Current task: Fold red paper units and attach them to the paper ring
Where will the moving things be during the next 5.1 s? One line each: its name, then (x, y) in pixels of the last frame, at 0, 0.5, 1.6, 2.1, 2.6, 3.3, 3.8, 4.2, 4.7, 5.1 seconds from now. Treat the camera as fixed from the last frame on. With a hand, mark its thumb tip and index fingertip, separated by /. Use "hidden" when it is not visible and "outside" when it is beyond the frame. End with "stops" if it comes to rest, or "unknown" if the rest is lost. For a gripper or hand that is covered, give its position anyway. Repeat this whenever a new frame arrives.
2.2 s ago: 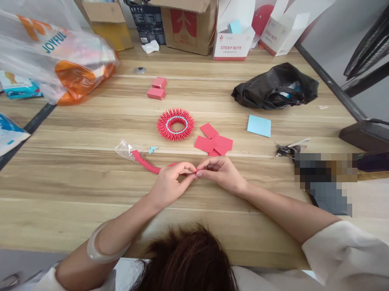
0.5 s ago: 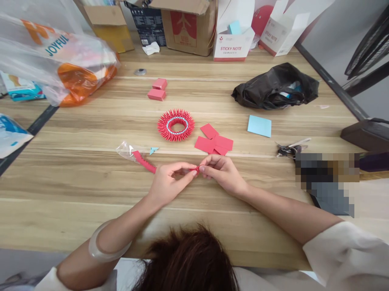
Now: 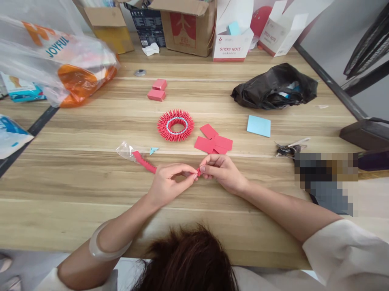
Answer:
small folded red paper unit: (198, 172) (198, 172) (194, 173) (195, 173) (197, 170) (197, 170) (198, 163) (200, 162) (198, 166) (197, 165)
curved strip of nested red paper units: (148, 166) (148, 166) (148, 166) (148, 166) (148, 166) (148, 166) (169, 169) (168, 166) (175, 169) (173, 170)
left hand: (195, 176)/(198, 177) (199, 180)/(198, 180) (195, 175)/(196, 175) (195, 175)/(197, 173) (196, 174)/(197, 169) (194, 174)/(192, 174) (178, 162)/(175, 160) (180, 168)/(176, 167) (186, 169)/(183, 170) (190, 172)/(186, 170)
right hand: (199, 170)/(201, 170) (198, 171)/(201, 169) (197, 175)/(195, 174) (197, 178)/(197, 172) (198, 175)/(198, 167) (198, 174)/(197, 173) (200, 168)/(202, 167) (202, 165)/(200, 160) (199, 171)/(199, 165) (199, 173)/(199, 167)

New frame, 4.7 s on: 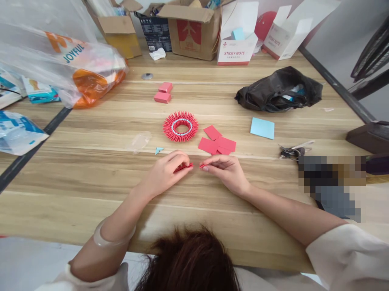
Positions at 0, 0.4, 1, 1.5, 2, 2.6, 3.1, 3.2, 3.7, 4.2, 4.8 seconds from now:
curved strip of nested red paper units: (180, 168) (177, 169) (182, 169) (183, 168) (183, 168) (183, 168) (183, 168) (183, 168) (184, 168) (195, 167) (162, 156)
left hand: (191, 168)/(188, 169) (194, 171)/(190, 169) (191, 171)/(193, 170) (191, 169)/(194, 170) (191, 169)/(194, 169) (191, 170)/(194, 169) (191, 170)/(194, 169) (191, 170)/(194, 169) (191, 170)/(194, 169) (192, 171)/(194, 172) (193, 172)/(196, 173)
right hand: (203, 170)/(203, 164) (203, 172)/(203, 166) (206, 168)/(207, 165) (207, 167)/(208, 163) (207, 163)/(205, 161) (207, 163)/(205, 159) (207, 165)/(208, 162) (207, 164)/(205, 162) (207, 166)/(205, 163) (206, 170)/(205, 166) (206, 170)/(206, 165)

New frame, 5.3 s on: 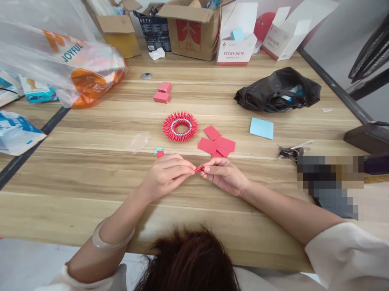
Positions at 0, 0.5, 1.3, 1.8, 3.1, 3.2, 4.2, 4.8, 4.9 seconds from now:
curved strip of nested red paper units: (160, 155) (161, 156) (196, 171) (157, 156) (159, 160) (158, 160) (161, 158) stops
red rectangular paper sheet: (207, 145) (207, 145) (207, 145) (207, 145) (207, 145) (207, 145) (205, 156) (196, 167) (196, 167)
left hand: (192, 174)/(195, 176) (193, 174)/(195, 175) (193, 174)/(196, 175) (191, 175)/(196, 176) (194, 178)/(197, 180) (193, 176)/(197, 178) (191, 166)/(191, 166) (195, 169)/(196, 164) (195, 170)/(196, 165)
right hand: (205, 170)/(205, 167) (204, 172)/(205, 167) (203, 173)/(202, 169) (203, 175)/(203, 171) (200, 178)/(202, 176) (200, 175)/(202, 173) (214, 159)/(204, 160) (203, 173)/(200, 167) (203, 173)/(202, 165)

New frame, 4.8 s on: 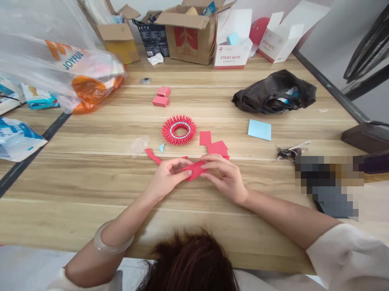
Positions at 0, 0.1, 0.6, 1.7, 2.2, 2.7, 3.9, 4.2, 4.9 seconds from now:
red rectangular paper sheet: (194, 170) (194, 170) (198, 175) (197, 175) (197, 174) (197, 174) (200, 176) (202, 177) (192, 169)
left hand: (194, 172)/(195, 167) (195, 173)/(195, 167) (200, 180)/(199, 176) (196, 177)/(200, 170) (195, 175)/(198, 170) (196, 175)/(199, 171) (197, 177)/(201, 175) (198, 179)/(203, 177) (195, 173)/(191, 159)
right hand: (202, 176)/(199, 170) (202, 175)/(200, 168) (201, 173)/(202, 165) (200, 171)/(200, 173) (202, 169)/(201, 175) (202, 169)/(202, 177) (197, 187)/(196, 186) (196, 190)/(194, 189) (200, 171)/(203, 177)

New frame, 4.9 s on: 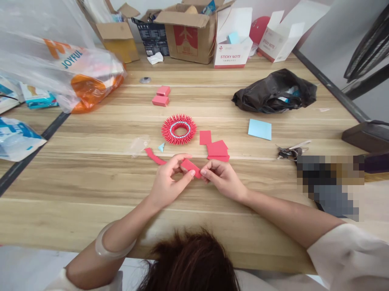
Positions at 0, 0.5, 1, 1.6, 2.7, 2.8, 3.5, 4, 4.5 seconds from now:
red rectangular paper sheet: (192, 168) (194, 171) (194, 171) (194, 172) (194, 176) (194, 176) (196, 174) (194, 171) (196, 175)
left hand: (195, 173)/(191, 159) (195, 173)/(188, 170) (197, 173)/(188, 170) (198, 174)/(187, 171) (200, 177)/(191, 177) (200, 177)/(191, 178) (198, 174)/(190, 174) (197, 173)/(189, 171) (198, 173)/(198, 178)

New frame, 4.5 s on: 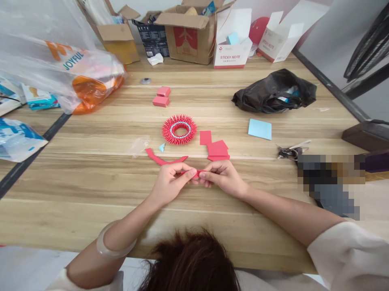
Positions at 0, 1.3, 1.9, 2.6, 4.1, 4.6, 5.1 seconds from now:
left hand: (198, 172)/(198, 178) (195, 173)/(195, 175) (199, 177)/(196, 180) (197, 174)/(197, 172) (195, 174)/(198, 169) (194, 173)/(197, 170) (194, 174)/(197, 174)
right hand: (199, 175)/(201, 180) (200, 175)/(203, 174) (198, 180)/(198, 176) (201, 173)/(201, 172) (202, 170)/(201, 169) (203, 170)/(201, 169) (201, 173)/(203, 172)

